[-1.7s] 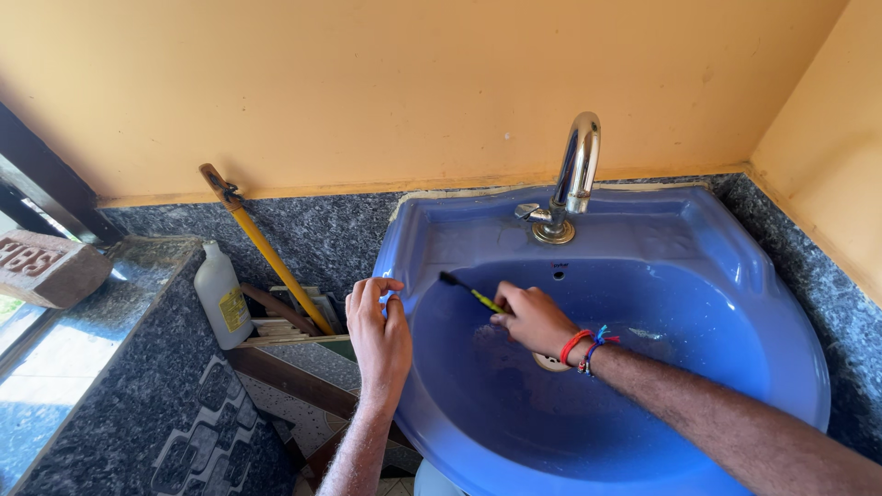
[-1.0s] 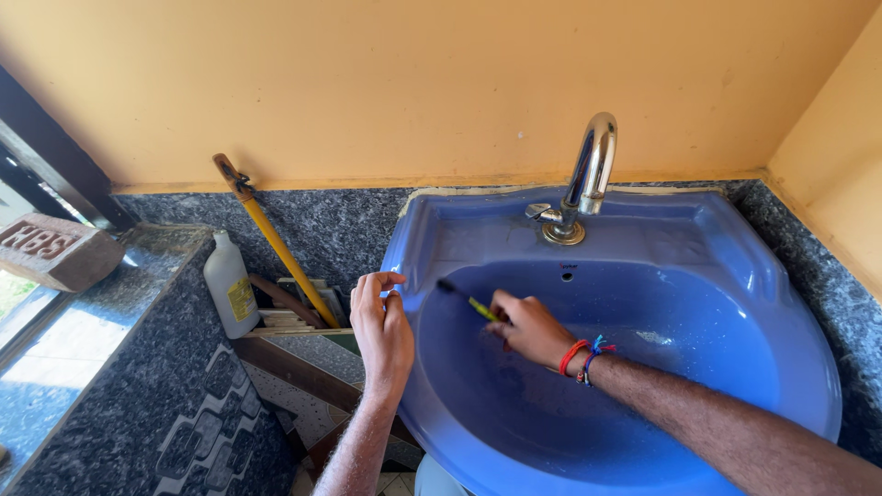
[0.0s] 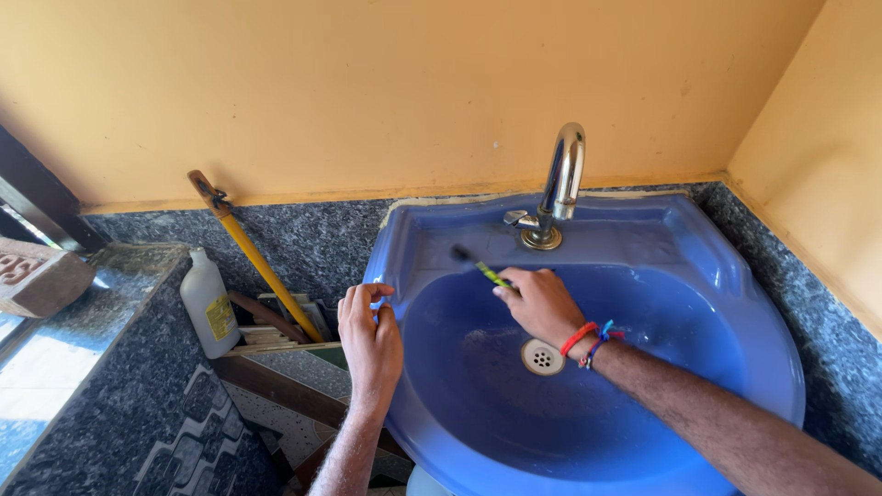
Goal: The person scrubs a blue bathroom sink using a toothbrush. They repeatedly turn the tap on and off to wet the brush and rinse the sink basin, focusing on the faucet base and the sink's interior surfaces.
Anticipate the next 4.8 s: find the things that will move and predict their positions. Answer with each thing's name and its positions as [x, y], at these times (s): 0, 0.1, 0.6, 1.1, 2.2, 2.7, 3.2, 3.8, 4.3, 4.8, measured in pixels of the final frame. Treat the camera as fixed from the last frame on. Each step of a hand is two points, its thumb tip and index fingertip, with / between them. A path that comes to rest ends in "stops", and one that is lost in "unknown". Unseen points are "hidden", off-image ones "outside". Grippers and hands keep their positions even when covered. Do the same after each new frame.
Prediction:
green and black toothbrush: [492, 276] [485, 278] [529, 282] [525, 256] [527, 259] [539, 251] [480, 272] [477, 262] [514, 273] [513, 289]
right hand: [496, 289]/[500, 286] [493, 287]/[493, 283] [542, 293]/[539, 277] [541, 277]/[523, 249] [540, 283]/[522, 255] [551, 285]/[538, 254] [505, 298]/[486, 265] [494, 286]/[480, 267] [539, 296]/[519, 269] [545, 282]/[513, 281]

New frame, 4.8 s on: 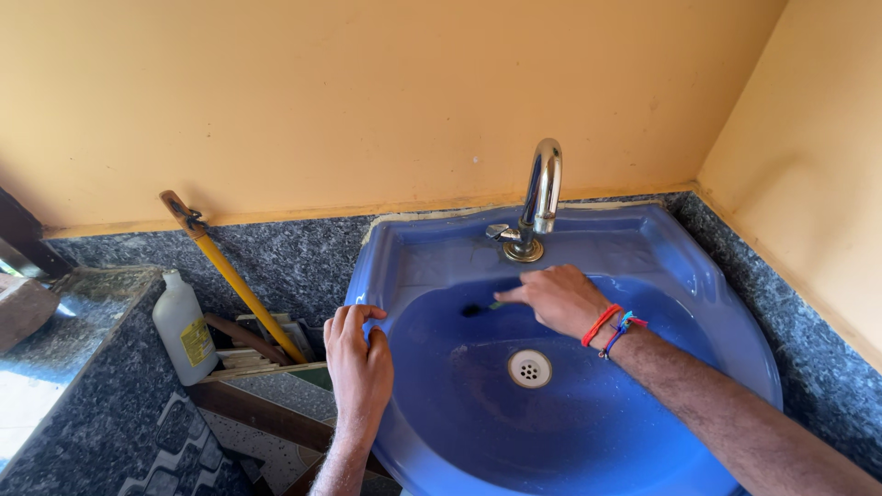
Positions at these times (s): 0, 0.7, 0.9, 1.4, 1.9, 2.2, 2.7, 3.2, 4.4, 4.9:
green and black toothbrush: [498, 303] [515, 319] [497, 291] [503, 328] [514, 284] [533, 285] [560, 307] [553, 269] [568, 287] [567, 274]
right hand: [529, 296]/[497, 295] [544, 305]/[509, 308] [529, 296]/[500, 293] [529, 315]/[498, 318] [536, 293]/[517, 285] [554, 293]/[541, 283] [570, 302]/[560, 293] [569, 279]/[563, 268] [581, 292]/[574, 282] [585, 284]/[579, 275]

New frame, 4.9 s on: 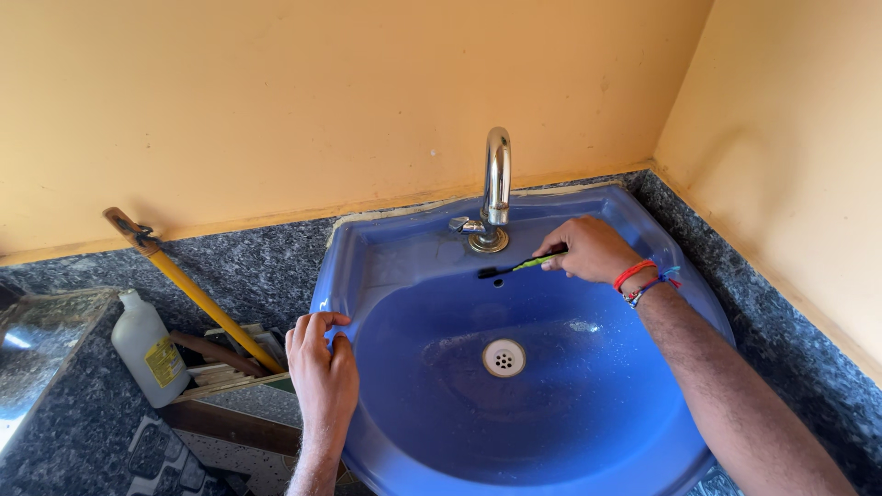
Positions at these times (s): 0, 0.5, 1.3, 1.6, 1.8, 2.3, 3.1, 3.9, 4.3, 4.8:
green and black toothbrush: [529, 263] [567, 277] [576, 275] [572, 272] [575, 273] [585, 266] [592, 263] [588, 287] [580, 275] [572, 296]
right hand: [547, 271]/[541, 263] [582, 281]/[578, 270] [594, 277]/[587, 267] [592, 277]/[587, 269] [592, 275]/[587, 269] [603, 269]/[598, 264] [616, 274]/[601, 259] [617, 289]/[606, 282] [611, 288]/[599, 276] [599, 291]/[590, 287]

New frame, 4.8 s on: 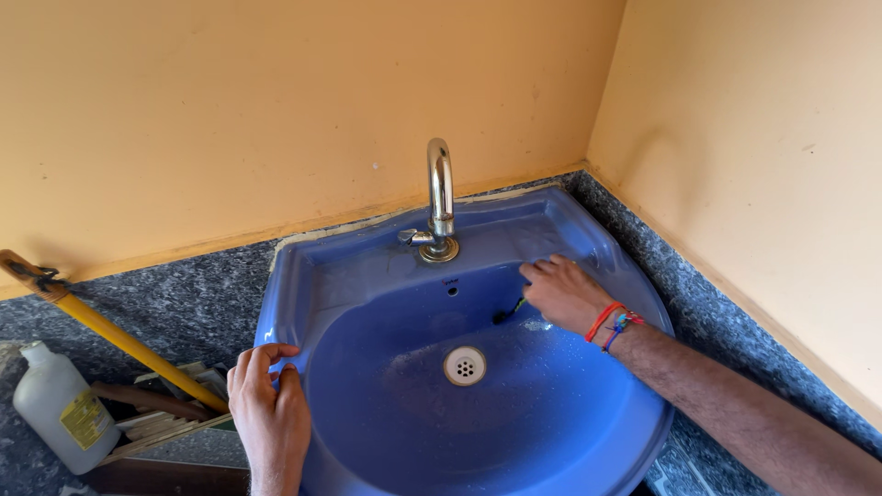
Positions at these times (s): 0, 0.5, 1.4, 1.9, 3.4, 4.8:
green and black toothbrush: [521, 302] [502, 289] [483, 314] [458, 290] [483, 305] [560, 260]
right hand: [546, 294]/[538, 291] [534, 295]/[522, 287] [510, 307]/[507, 307] [487, 293]/[472, 286] [505, 294]/[495, 295] [585, 249]/[576, 253]

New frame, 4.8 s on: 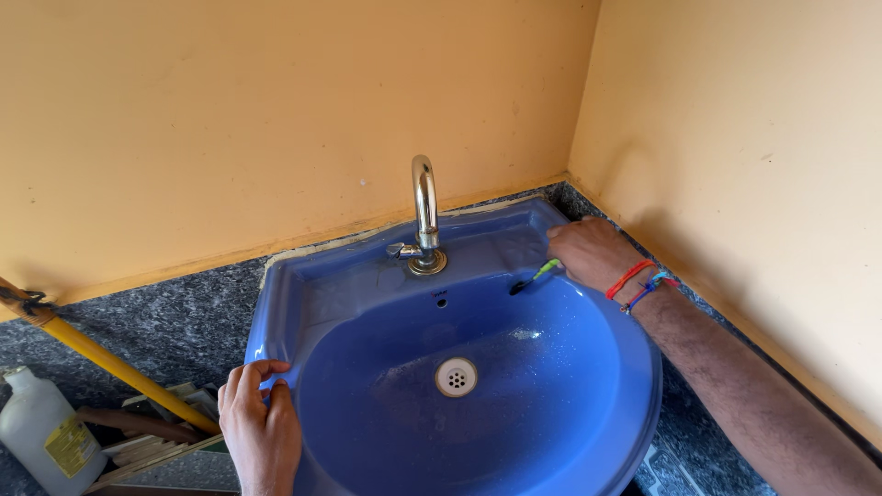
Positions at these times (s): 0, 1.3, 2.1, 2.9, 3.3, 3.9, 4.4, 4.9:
green and black toothbrush: [546, 269] [537, 279] [544, 275] [584, 304] [589, 308] [608, 356] [591, 317] [541, 276]
left hand: [277, 384]/[285, 371] [277, 384]/[285, 371] [274, 385]/[284, 372] [278, 377]/[284, 361] [324, 339]/[332, 330] [326, 343]/[337, 338] [324, 345]/[335, 341] [361, 314]/[356, 303]
right hand: [569, 257]/[561, 261] [546, 258]/[550, 266] [556, 253]/[558, 257] [592, 278]/[591, 275] [603, 292]/[605, 292] [633, 340]/[636, 339] [614, 322]/[618, 322] [551, 291]/[549, 286]

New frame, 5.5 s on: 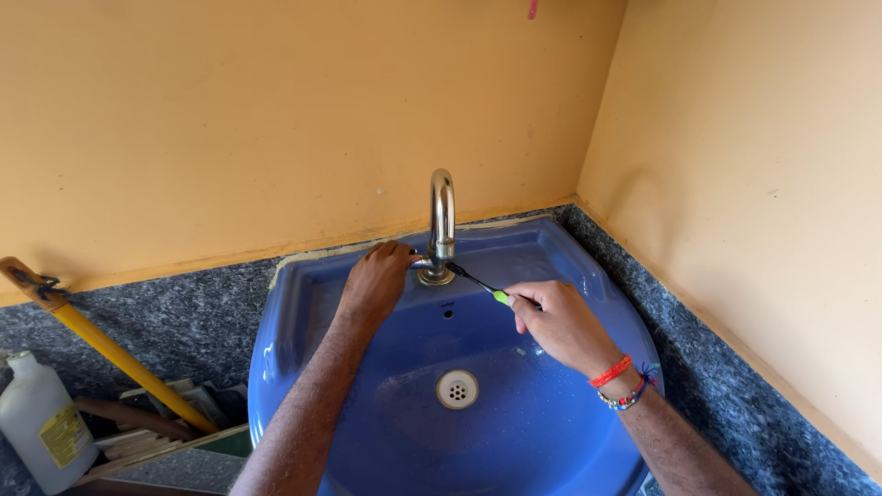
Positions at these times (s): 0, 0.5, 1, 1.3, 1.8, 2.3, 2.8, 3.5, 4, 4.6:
green and black toothbrush: [498, 293] [491, 297] [490, 297] [493, 298] [550, 318] [606, 372] [611, 363] [593, 436] [604, 408] [566, 455]
left hand: [414, 261]/[403, 261] [414, 254]/[402, 262] [416, 249]/[401, 266] [411, 234]/[400, 268] [420, 245]/[409, 262] [381, 266]/[374, 270] [369, 305]/[368, 306] [372, 317]/[369, 318] [375, 321]/[371, 321] [379, 322]/[376, 325]
right hand: [511, 300]/[502, 303] [504, 301]/[494, 301] [502, 301]/[493, 299] [504, 302]/[495, 299] [563, 329]/[552, 319] [629, 369]/[625, 367] [630, 368]/[630, 366] [616, 429]/[612, 429] [625, 413]/[626, 410] [601, 456]/[610, 457]

